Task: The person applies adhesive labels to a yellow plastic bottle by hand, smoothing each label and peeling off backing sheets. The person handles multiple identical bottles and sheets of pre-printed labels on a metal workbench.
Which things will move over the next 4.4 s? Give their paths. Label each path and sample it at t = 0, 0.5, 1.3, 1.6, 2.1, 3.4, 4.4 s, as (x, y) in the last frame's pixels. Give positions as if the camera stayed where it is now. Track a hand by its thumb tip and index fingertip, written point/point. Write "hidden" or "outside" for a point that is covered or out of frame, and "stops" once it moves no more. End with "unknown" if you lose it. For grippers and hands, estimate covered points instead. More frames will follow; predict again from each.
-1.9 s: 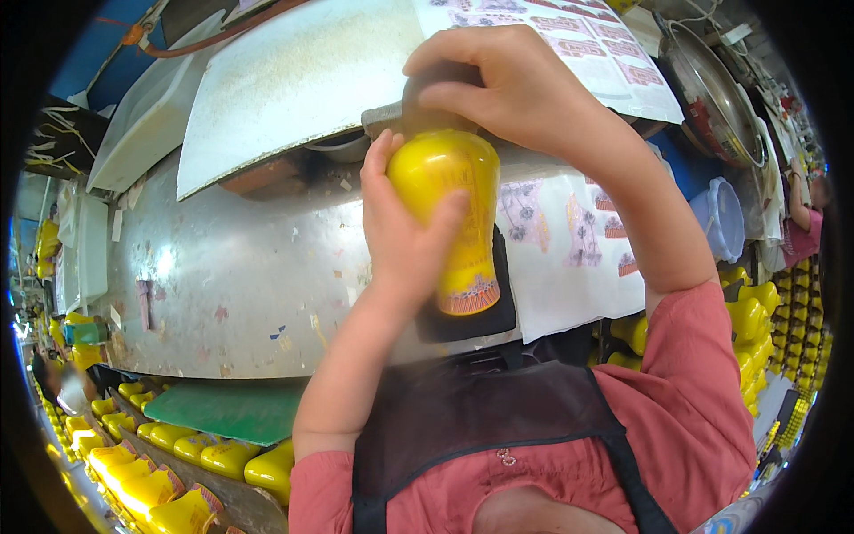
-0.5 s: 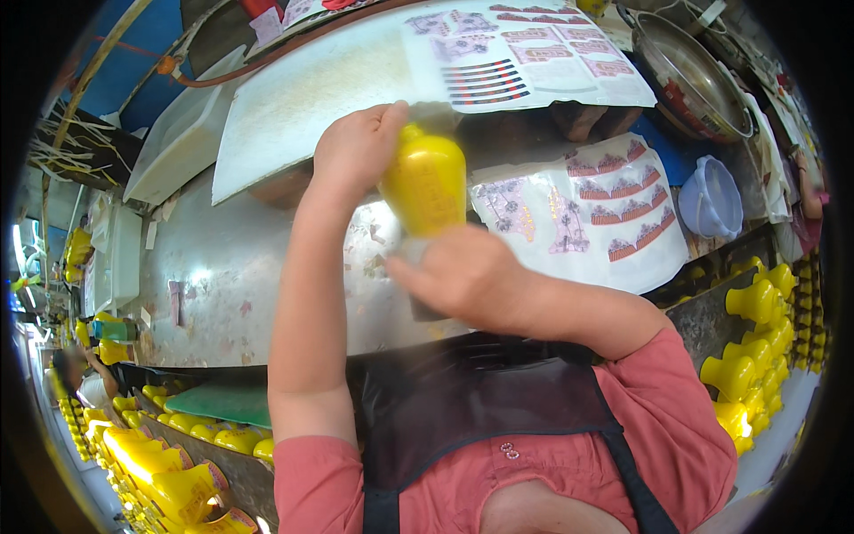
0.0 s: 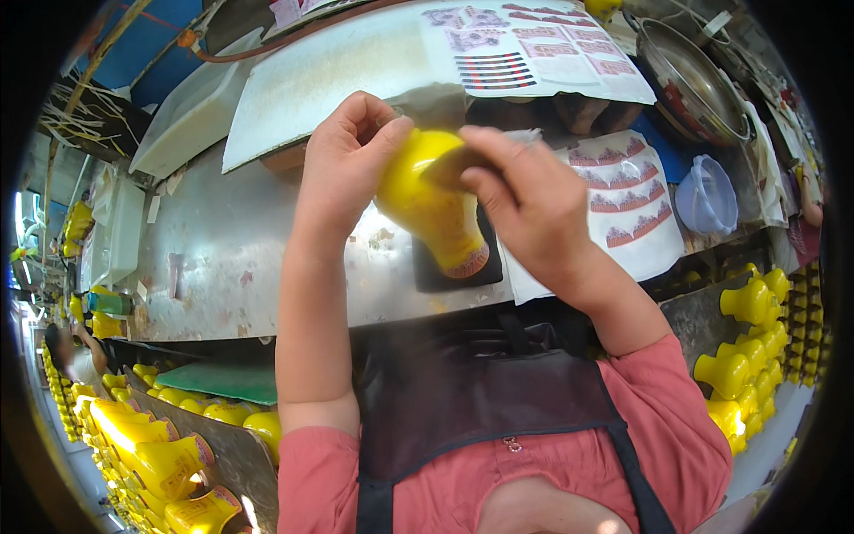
yellow bottle: (434, 203) (453, 211) (448, 175) (445, 174) (448, 167) (441, 173) (442, 186)
brown flat scraper: (454, 168) (496, 161) (529, 164) (522, 134) (530, 135) (489, 151) (500, 186)
narrow dark label strip: (500, 87) (500, 87) (500, 87) (500, 87) (496, 90) (446, 89) (437, 125)
left hand: (405, 121)/(394, 129) (419, 130)/(407, 121) (435, 148)/(422, 120) (425, 142)/(415, 123) (416, 103)/(426, 91) (420, 109)/(416, 115) (417, 129)/(407, 131)
right hand: (475, 184)/(466, 147) (520, 160)/(519, 125) (531, 106)/(535, 105) (520, 85)/(515, 111) (523, 80)/(522, 101) (452, 96)/(454, 102) (462, 119)/(464, 125)

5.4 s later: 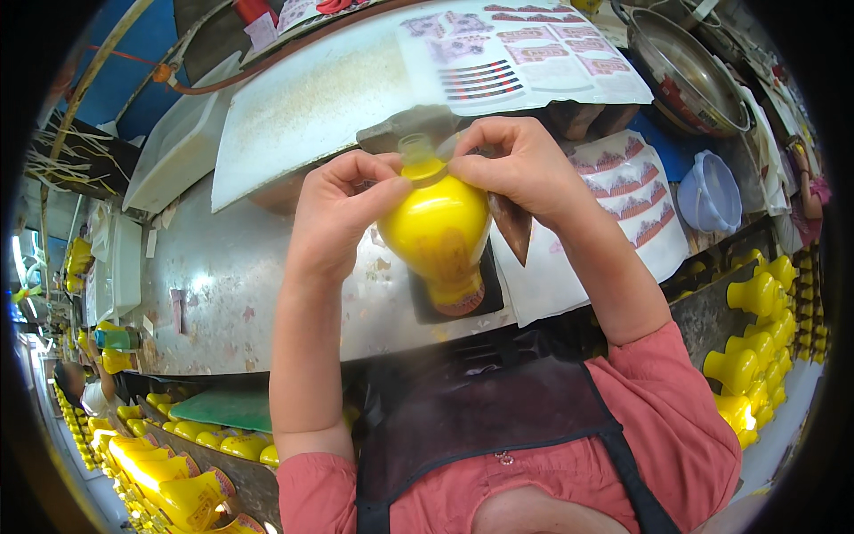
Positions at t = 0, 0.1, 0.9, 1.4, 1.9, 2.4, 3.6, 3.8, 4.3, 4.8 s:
yellow bottle: (438, 227) (437, 224) (443, 242) (445, 261) (444, 258) (442, 257) (459, 262) (450, 268) (440, 274) (441, 284)
brown flat scraper: (512, 227) (511, 223) (527, 229) (531, 236) (534, 277) (525, 292) (530, 292) (523, 296) (509, 332) (529, 350)
narrow dark label strip: (428, 179) (428, 175) (435, 210) (437, 241) (440, 232) (438, 238) (454, 239) (447, 248) (443, 253) (439, 259)
left hand: (405, 187)/(392, 180) (403, 182)/(393, 179) (413, 212)/(401, 195) (412, 238)/(400, 202) (411, 232)/(401, 196) (385, 233)/(401, 196) (422, 248)/(416, 218) (420, 251)/(426, 209) (438, 244)/(418, 208) (423, 271)/(403, 252)
right hand: (454, 164)/(458, 166) (454, 160)/(459, 162) (458, 194)/(441, 169) (456, 210)/(445, 196) (472, 213)/(463, 185) (458, 245)/(457, 203) (471, 244)/(467, 198) (465, 249)/(459, 211) (457, 269)/(455, 184) (477, 292)/(475, 226)

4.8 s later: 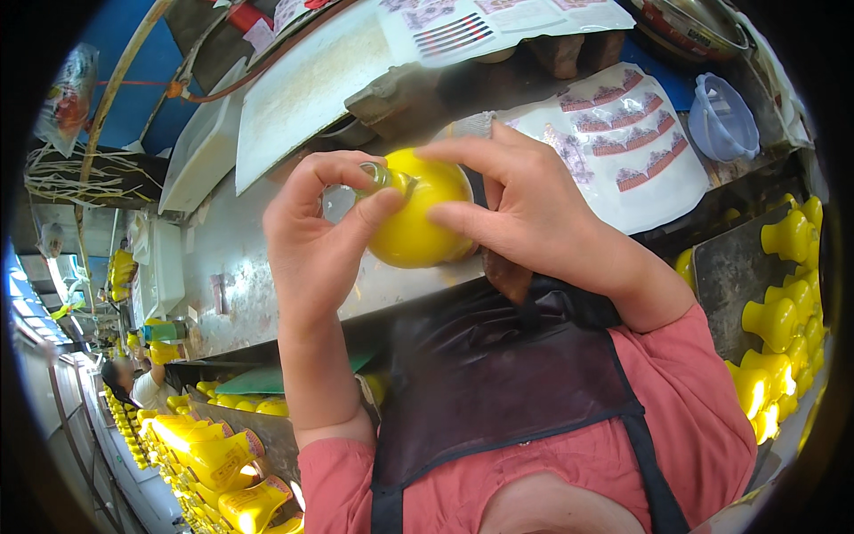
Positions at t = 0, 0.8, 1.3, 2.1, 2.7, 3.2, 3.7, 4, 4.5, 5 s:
yellow bottle: (416, 214) (405, 209) (406, 198) (399, 192) (401, 192) (404, 190) (406, 187) stops
brown flat scraper: (507, 270) (473, 262) (475, 216) (466, 216) (467, 211) (474, 208) (477, 209) (476, 212) (478, 211) (463, 205)
narrow dark label strip: (407, 188) (398, 183) (387, 181) (388, 170) (388, 167) (394, 164) (398, 158) (396, 156) (393, 153) hidden
left hand: (389, 198)/(367, 183) (377, 194)/(361, 179) (372, 187)/(368, 138) (380, 173)/(372, 126) (382, 172)/(372, 125) (388, 176)/(372, 125) (386, 165)/(374, 129) (396, 161)/(377, 127) (377, 163)/(370, 122) (384, 155)/(375, 108)
right hand: (444, 213)/(432, 151) (422, 202)/(414, 182) (418, 162)/(411, 153) (409, 148)/(409, 140) (402, 148)/(406, 139) (404, 148)/(406, 131) (414, 142)/(410, 130) (417, 139)/(412, 128) (412, 133)/(406, 125) (403, 135)/(411, 129)

